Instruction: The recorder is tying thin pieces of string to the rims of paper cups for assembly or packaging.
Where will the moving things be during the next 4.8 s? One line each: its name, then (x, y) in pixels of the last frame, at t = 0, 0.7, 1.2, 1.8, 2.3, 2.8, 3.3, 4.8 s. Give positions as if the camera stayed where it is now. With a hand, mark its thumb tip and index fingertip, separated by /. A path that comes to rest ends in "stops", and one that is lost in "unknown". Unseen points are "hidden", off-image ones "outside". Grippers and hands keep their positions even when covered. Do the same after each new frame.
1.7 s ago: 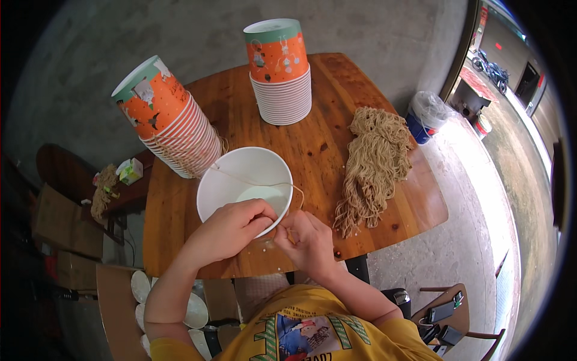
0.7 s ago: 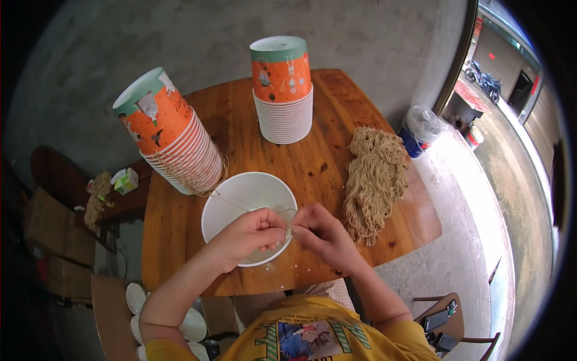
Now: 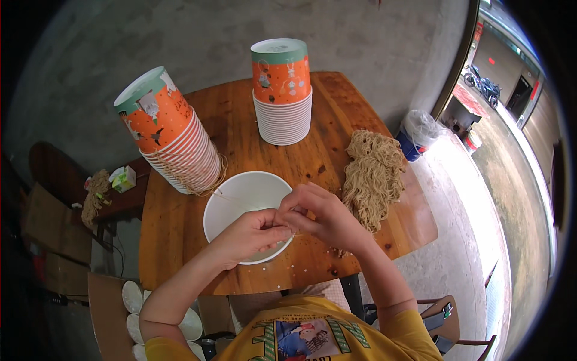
left hand: (289, 231)/(292, 230) (291, 227)/(293, 229) (289, 226)/(291, 225) (287, 230)/(287, 219) (287, 229)/(290, 216) (289, 232)/(284, 228) (289, 233)/(291, 222) (288, 231)/(288, 222)
right hand: (288, 219)/(289, 213) (294, 244)/(296, 235) (296, 248)/(291, 237) (299, 236)/(300, 227) (298, 232)/(302, 230) stops

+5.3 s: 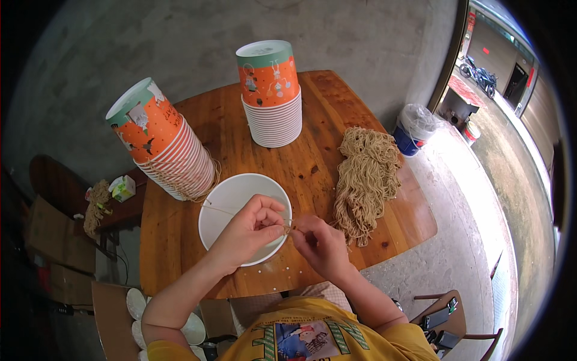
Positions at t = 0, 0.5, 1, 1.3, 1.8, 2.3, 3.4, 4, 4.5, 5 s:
thin piece of twine: (231, 214) (239, 215) (237, 214) (237, 214) (241, 210) (243, 209) (240, 204) (235, 200) (249, 219) (252, 221)
left hand: (284, 229)/(282, 210) (286, 236)/(286, 214) (278, 234)/(279, 228) (275, 230)/(276, 229) (273, 227)/(273, 227) (272, 227)/(274, 226) (269, 230)/(271, 224) (263, 225)/(268, 218) (268, 265)/(272, 256) (271, 256)/(277, 255)
right hand: (294, 233)/(299, 221) (294, 235)/(296, 232) (293, 240)/(296, 236) (288, 246)/(292, 242) (286, 250)/(289, 244) (285, 250)/(293, 241) (284, 250)/(290, 246) (286, 253)/(287, 251) (287, 269)/(287, 262) (286, 274)/(287, 271)

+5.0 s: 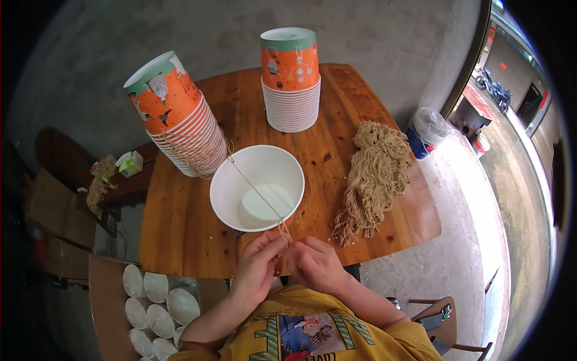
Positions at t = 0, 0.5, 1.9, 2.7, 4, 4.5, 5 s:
orange and green paper cup: (257, 189) (315, 187) (303, 193) (292, 188) (142, 62) (159, 79) (162, 90)
thin piece of twine: (263, 199) (298, 227) (302, 206) hidden (186, 58) hidden hidden
left hand: (279, 237)/(285, 237) (268, 222)/(274, 228) (267, 226)/(274, 225) (260, 245)/(246, 185) (127, 68)/(101, 41) (150, 76)/(117, 63) (151, 91)/(124, 75)
right hand: (291, 257)/(294, 253) (287, 269)/(282, 264) (284, 286)/(284, 281) (339, 180)/(341, 179) (192, 40)/(185, 41) (190, 60)/(188, 58) (192, 80)/(190, 75)

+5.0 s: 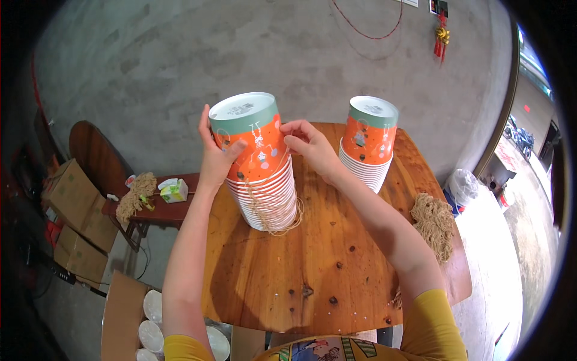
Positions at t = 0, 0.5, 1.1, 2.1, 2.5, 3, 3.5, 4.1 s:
orange and green paper cup: (370, 131) (369, 132) (381, 87) (349, 255) (332, 251) (338, 248) (341, 246) (344, 248)
left hand: (246, 140)/(206, 108) (244, 159)/(218, 136) (362, 157)/(358, 143) (357, 286)/(357, 278) (355, 288)/(352, 283) (363, 285)/(360, 281) stops
right hand: (287, 138)/(283, 130) (378, 126)/(381, 115) (416, 88)/(417, 80) (372, 281)/(380, 266) (357, 291)/(360, 281) (365, 297)/(369, 281) (366, 298)/(366, 283) (372, 294)/(372, 286)

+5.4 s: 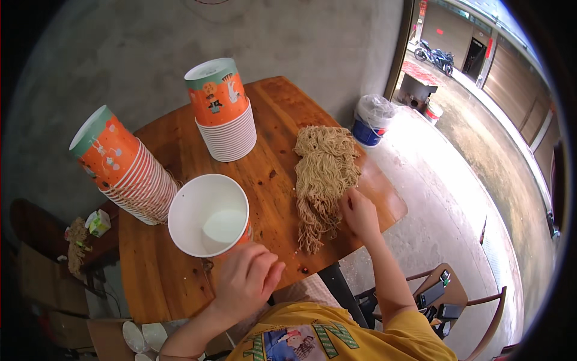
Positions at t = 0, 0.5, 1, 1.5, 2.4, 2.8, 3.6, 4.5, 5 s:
thin piece of twine: hidden (296, 228) (293, 233) (289, 233) (287, 240) (293, 230) (293, 229) (246, 228) (279, 223)
left hand: (279, 265)/(273, 258) (285, 243)/(283, 237) (281, 258)/(284, 265) (245, 271)/(248, 283) (229, 253)/(221, 245) (232, 251)/(225, 245) (235, 235)/(233, 235) (240, 229)/(244, 220) (248, 224)/(253, 226)
right hand: (341, 200)/(347, 201) (308, 208)/(309, 219) (298, 236)/(301, 232) (258, 276)/(257, 273) (251, 246)/(258, 242) (247, 242)/(254, 237) (243, 239)/(250, 233) (249, 220)/(250, 221) (247, 193)/(243, 202)

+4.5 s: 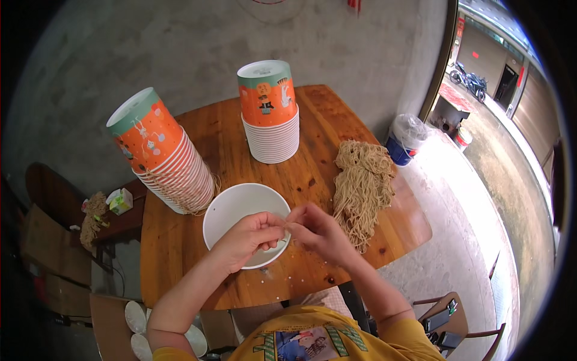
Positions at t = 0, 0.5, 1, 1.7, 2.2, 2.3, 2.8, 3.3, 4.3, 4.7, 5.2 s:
thin piece of twine: (287, 231) (321, 231) (298, 215) (299, 219) (291, 221) (291, 220) (295, 224) (294, 229) (295, 224) stops
left hand: (281, 232)/(285, 223) (290, 228)/(294, 231) (290, 223)/(292, 231) (290, 229)/(294, 219) (289, 223)/(295, 205) (288, 224)/(296, 205) (284, 230)/(292, 215) (284, 228)/(286, 221) (284, 230)/(289, 218) (284, 228)/(282, 227) (287, 225)/(284, 223)
right hand: (293, 224)/(293, 225) (296, 199)/(289, 207) (301, 232)/(305, 224) (305, 233)/(307, 223) (298, 228)/(303, 217) (298, 227)/(303, 216) (298, 230)/(302, 226) stops

